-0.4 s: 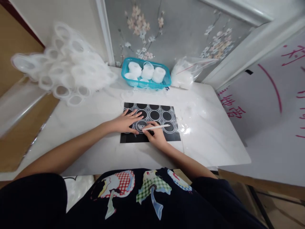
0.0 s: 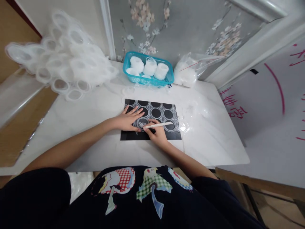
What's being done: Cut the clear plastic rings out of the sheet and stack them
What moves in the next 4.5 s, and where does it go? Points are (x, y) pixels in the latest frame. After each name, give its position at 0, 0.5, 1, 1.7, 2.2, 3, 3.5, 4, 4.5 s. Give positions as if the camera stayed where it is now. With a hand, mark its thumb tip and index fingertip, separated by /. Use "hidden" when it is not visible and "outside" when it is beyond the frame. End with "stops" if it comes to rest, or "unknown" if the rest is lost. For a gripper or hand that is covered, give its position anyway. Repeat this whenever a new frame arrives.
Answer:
white pen-style craft knife: (158, 125) (187, 97) (144, 117) (144, 118) (142, 131) (219, 112) (195, 119) (191, 115) (226, 105)
left hand: (141, 131)/(145, 112) (142, 132)/(143, 109) (128, 133)/(129, 111) (131, 131)/(132, 109) (130, 131)/(130, 109) (129, 123)/(130, 102) (119, 121)/(119, 104) (142, 121)/(147, 102) (157, 130)/(165, 119)
right hand: (144, 127)/(142, 129) (164, 104)/(158, 103) (131, 125)/(129, 127) (132, 127)/(130, 128) (131, 129)/(129, 131) (203, 111)/(202, 111) (185, 117)/(181, 118) (187, 112)/(183, 112) (217, 101)/(212, 103)

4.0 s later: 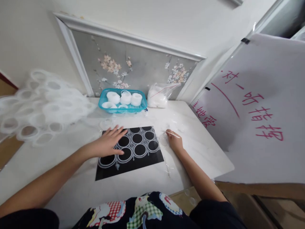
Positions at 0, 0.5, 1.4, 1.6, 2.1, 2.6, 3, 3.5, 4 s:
white pen-style craft knife: (172, 134) (198, 120) (171, 141) (170, 142) (126, 145) (122, 140) (122, 142) (146, 118) (140, 146)
clear plastic sheet of rings: (131, 144) (136, 141) (135, 144) (132, 146) stops
left hand: (123, 153)/(127, 132) (141, 159)/(148, 144) (114, 161)/(107, 164) (106, 159)/(103, 160) (116, 161)/(109, 142) (117, 162)/(110, 142) (118, 163)/(111, 142) (118, 163)/(112, 142) (115, 154)/(109, 149)
right hand: (168, 133)/(165, 133) (190, 118)/(188, 120) (163, 140)/(160, 140) (159, 142)/(157, 142) (111, 151)/(112, 150) (111, 152)/(111, 153) (111, 151)/(111, 153) (129, 123)/(126, 126) (128, 153)/(126, 155)

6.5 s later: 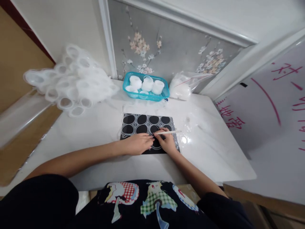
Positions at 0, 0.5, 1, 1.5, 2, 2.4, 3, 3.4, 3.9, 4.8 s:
white pen-style craft knife: (168, 132) (167, 134) (187, 126) (182, 132) (203, 128) (192, 133) (185, 134) (191, 131) (190, 133) (204, 125)
clear plastic sheet of rings: (148, 130) (148, 131) (150, 130) (149, 129) (150, 127) (148, 128) (149, 128) (149, 129) (149, 129) (157, 131)
left hand: (150, 148)/(151, 145) (151, 146)/(152, 144) (154, 141)/(154, 141) (162, 143)/(163, 141) (163, 140)/(164, 139) (172, 140)/(173, 138) (171, 140)/(172, 137) (170, 140)/(172, 137) (169, 140)/(172, 137) (174, 133)/(175, 133)
right hand: (155, 134)/(153, 136) (155, 135)/(153, 136) (176, 122)/(173, 124) (169, 131)/(166, 133) (193, 123)/(189, 123) (180, 130)/(177, 131) (178, 132)/(174, 131) (178, 130)/(176, 131) (179, 130)/(175, 132) (182, 130)/(179, 131)

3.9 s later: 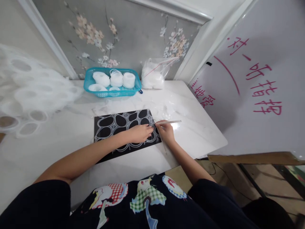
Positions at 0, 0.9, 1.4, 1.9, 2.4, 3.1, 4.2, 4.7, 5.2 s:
white pen-style craft knife: (168, 123) (171, 114) (159, 129) (153, 133) (159, 127) hidden (116, 125) (113, 126) (118, 128)
clear plastic sheet of rings: (127, 129) (126, 133) (124, 137) (125, 134) (125, 132) (126, 134) (126, 126) stops
left hand: (150, 135)/(153, 131) (145, 129)/(146, 129) (143, 135)/(140, 137) (115, 147)/(108, 146) (108, 142)/(103, 143) (96, 123)/(95, 126) (103, 147)/(106, 143) stops
right hand: (157, 123)/(154, 125) (151, 125)/(151, 126) (150, 136)/(149, 136) (154, 135)/(153, 134) (147, 131)/(147, 133) unknown

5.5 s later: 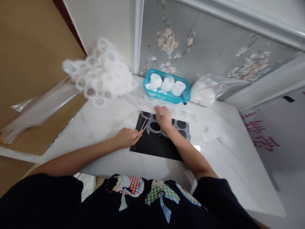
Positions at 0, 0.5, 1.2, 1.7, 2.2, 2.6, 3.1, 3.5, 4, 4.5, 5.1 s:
white pen-style craft knife: (161, 111) (170, 126) (171, 128) (202, 107) (183, 131) (183, 131) (182, 131) (182, 131) (187, 120) (176, 121) (170, 132)
left hand: (140, 136)/(142, 132) (146, 142)/(149, 140) (147, 141)/(151, 141) (146, 140)/(152, 137) (152, 134)/(157, 134) (150, 128)/(153, 125) (148, 127)/(145, 124) (148, 132)/(147, 129) (151, 121)/(145, 124) (154, 124)/(151, 120) (148, 143)/(151, 143)
right hand: (156, 111)/(152, 111) (157, 131)/(155, 132) (158, 132)/(155, 134) (183, 107)/(178, 108) (176, 132)/(173, 134) (174, 133)/(172, 134) (173, 132)/(171, 134) (175, 133)/(173, 136) (171, 121)/(168, 123) (165, 123)/(164, 124) (157, 138)/(155, 140)

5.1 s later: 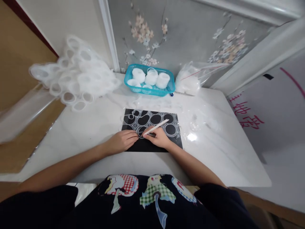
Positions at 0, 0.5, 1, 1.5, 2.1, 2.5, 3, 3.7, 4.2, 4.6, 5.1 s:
white pen-style craft knife: (156, 127) (156, 129) (157, 131) (157, 133) (168, 112) (177, 125) (177, 131) (177, 135) (207, 101) (188, 131) (188, 132)
clear plastic sheet of rings: (150, 123) (150, 124) (150, 123) (151, 123) (147, 124) (155, 123) (159, 121) (158, 121) (161, 123) (160, 120) (161, 120)
left hand: (136, 141)/(140, 141) (136, 141)/(140, 142) (138, 144)/(141, 146) (136, 143)/(139, 144) (135, 144)/(141, 143) (145, 148)/(149, 148) (154, 144)/(158, 142) (154, 145)/(158, 143) (151, 142)/(157, 140) (163, 143)/(167, 141) (165, 141)/(168, 139)
right hand: (143, 135)/(142, 137) (144, 137)/(142, 138) (144, 138)/(142, 139) (145, 137)/(143, 140) (166, 110)/(161, 110) (163, 126)/(162, 129) (163, 135)/(162, 136) (162, 136)/(159, 137) (193, 103)/(186, 104) (172, 133)/(171, 134) (173, 132)/(171, 133)

